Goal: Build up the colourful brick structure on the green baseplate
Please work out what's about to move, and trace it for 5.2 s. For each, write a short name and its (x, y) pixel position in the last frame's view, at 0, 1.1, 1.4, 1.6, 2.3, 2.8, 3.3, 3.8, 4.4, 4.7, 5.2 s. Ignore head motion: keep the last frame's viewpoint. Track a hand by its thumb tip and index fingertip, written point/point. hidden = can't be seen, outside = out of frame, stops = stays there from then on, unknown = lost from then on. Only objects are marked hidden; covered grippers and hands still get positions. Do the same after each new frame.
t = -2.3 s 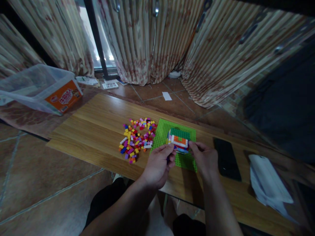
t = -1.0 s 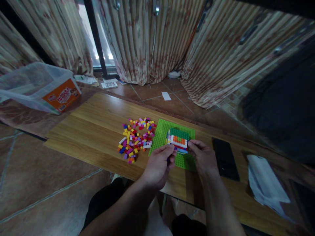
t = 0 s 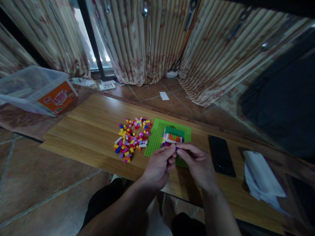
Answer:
handful of purple bricks: hidden (165, 157) (165, 157) (165, 157) (166, 157) (165, 157) (165, 157) (165, 157) (163, 153) (160, 152) (157, 153)
small purple brick: (177, 149) (184, 147) (184, 146) (184, 146) (183, 145) (183, 144) (183, 144) (183, 144) hidden hidden hidden
left hand: (177, 144)/(175, 152) (172, 145)/(174, 150) (171, 146)/(173, 150) (171, 146)/(173, 150) (171, 146)/(174, 150) (170, 146)/(174, 151) (171, 147)/(174, 151) (171, 146)/(173, 150) (160, 139)/(167, 140) (154, 137)/(164, 138) (157, 140)/(163, 141)
right hand: (179, 151)/(175, 147) (185, 145)/(188, 142) (185, 144)/(186, 141) (184, 145)/(185, 142) (184, 144)/(183, 143) (183, 143)/(183, 143) (183, 142)/(184, 143) (182, 142)/(184, 144) (182, 149)/(182, 148) (166, 159)/(164, 153) (187, 146)/(190, 145)

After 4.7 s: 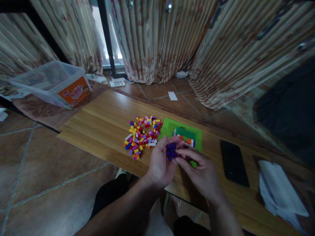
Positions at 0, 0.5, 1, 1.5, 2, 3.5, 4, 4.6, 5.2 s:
handful of purple bricks: (171, 151) (168, 152) (170, 155) (171, 155) (172, 156) (166, 153) (161, 153) (156, 152) hidden
small purple brick: hidden (202, 148) (194, 148) (194, 147) (194, 147) hidden hidden hidden hidden
small purple brick: hidden hidden hidden hidden hidden (178, 146) (183, 134) (174, 134) (174, 135)
left hand: (166, 136)/(177, 138) (168, 140)/(174, 141) (173, 145)/(177, 143) (174, 145)/(177, 144) (175, 145)/(179, 145) (168, 141)/(172, 141) (166, 141)/(170, 141) (161, 139)/(164, 139) (172, 138)/(179, 136)
right hand: (177, 159)/(175, 153) (200, 149)/(202, 148) (194, 148)/(194, 148) (192, 146)/(195, 146) (190, 147)/(193, 148) (179, 148)/(177, 146) (184, 136)/(182, 135) (176, 134)/(173, 135) (177, 135)/(175, 134)

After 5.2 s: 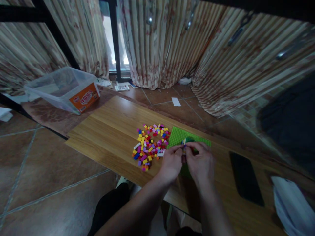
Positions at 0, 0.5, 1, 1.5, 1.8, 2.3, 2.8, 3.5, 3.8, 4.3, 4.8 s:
left hand: (183, 149)/(189, 147) (185, 151)/(194, 146) (185, 154)/(193, 147) (186, 152)/(193, 147) (186, 152)/(191, 147) (185, 154)/(188, 147) (184, 151)/(188, 148) (175, 137)/(181, 157) (173, 137)/(179, 157) (179, 143)/(180, 160) (184, 147)/(180, 154)
right hand: (188, 146)/(185, 145) (188, 147)/(185, 146) (188, 148)/(185, 147) (188, 146)/(186, 145) (189, 146)/(188, 145) (192, 145)/(189, 145) (192, 144)/(189, 145) (180, 153)/(176, 148) (179, 157)/(174, 152) (182, 153)/(178, 152) (185, 151)/(182, 149)

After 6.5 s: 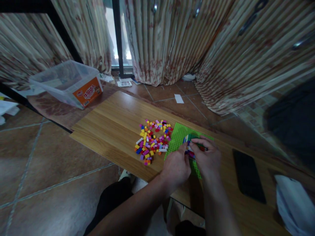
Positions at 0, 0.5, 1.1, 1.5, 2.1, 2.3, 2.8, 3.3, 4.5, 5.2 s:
small purple brick: hidden hidden (180, 147) (192, 140) (182, 127) (182, 127) (181, 125) (187, 144) (190, 143) hidden
left hand: (191, 156)/(192, 144) (172, 138)/(180, 141) (166, 136)/(175, 137) (176, 142)/(180, 143) (180, 148)/(183, 148) (179, 150)/(182, 146) (176, 149)/(177, 143) (181, 151)/(183, 146) (189, 159)/(191, 148) (176, 141)/(184, 144)
right hand: (192, 142)/(191, 141) (197, 144)/(195, 142) (179, 149)/(176, 144) (194, 144)/(193, 141) (202, 142)/(199, 142) (199, 132)/(197, 131) (182, 125)/(182, 127) (191, 145)/(188, 146) (192, 143)/(192, 140) (217, 144)/(212, 141)

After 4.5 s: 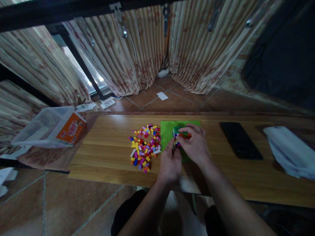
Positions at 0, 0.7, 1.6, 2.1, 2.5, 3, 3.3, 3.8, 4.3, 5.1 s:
left hand: (180, 151)/(180, 140) (162, 140)/(170, 140) (161, 140)/(167, 140) (175, 148)/(176, 142) (180, 151)/(181, 141) (182, 155)/(182, 145) (180, 154)/(180, 145) (157, 139)/(165, 138) (157, 137)/(169, 137) (172, 147)/(173, 144)
right hand: (179, 136)/(178, 132) (194, 129)/(190, 128) (178, 140)/(175, 140) (177, 141)/(176, 143) (178, 139)/(177, 141) (179, 137)/(177, 140) (179, 137)/(177, 140) (178, 141)/(174, 142) (170, 149)/(163, 147) (184, 138)/(179, 136)

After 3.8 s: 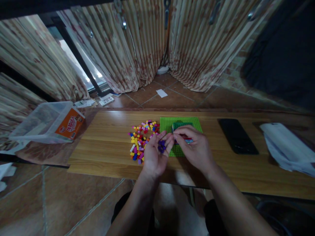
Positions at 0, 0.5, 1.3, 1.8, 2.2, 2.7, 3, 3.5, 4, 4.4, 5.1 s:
handful of purple bricks: (162, 146) (163, 147) (166, 151) hidden hidden hidden hidden hidden hidden hidden (164, 146)
small purple brick: hidden hidden (180, 131) (175, 137) (176, 136) (177, 137) (176, 137) (176, 137) (177, 136) (174, 135) hidden
left hand: (157, 134)/(165, 133) (156, 132)/(168, 132) (171, 141)/(172, 139) (174, 144)/(175, 139) (175, 145)/(178, 139) (175, 146)/(178, 139) (176, 146)/(181, 141) (177, 146)/(178, 138) (177, 147)/(177, 138) (178, 148)/(178, 138) (158, 135)/(165, 134)
right hand: (177, 135)/(173, 137) (169, 143)/(162, 142) (183, 133)/(178, 132) (178, 138)/(175, 139) (178, 135)/(175, 138) (181, 133)/(182, 136) (179, 134)/(182, 137) (180, 135)/(181, 137) (181, 134)/(180, 137) (176, 133)/(180, 136) (198, 127)/(195, 131)

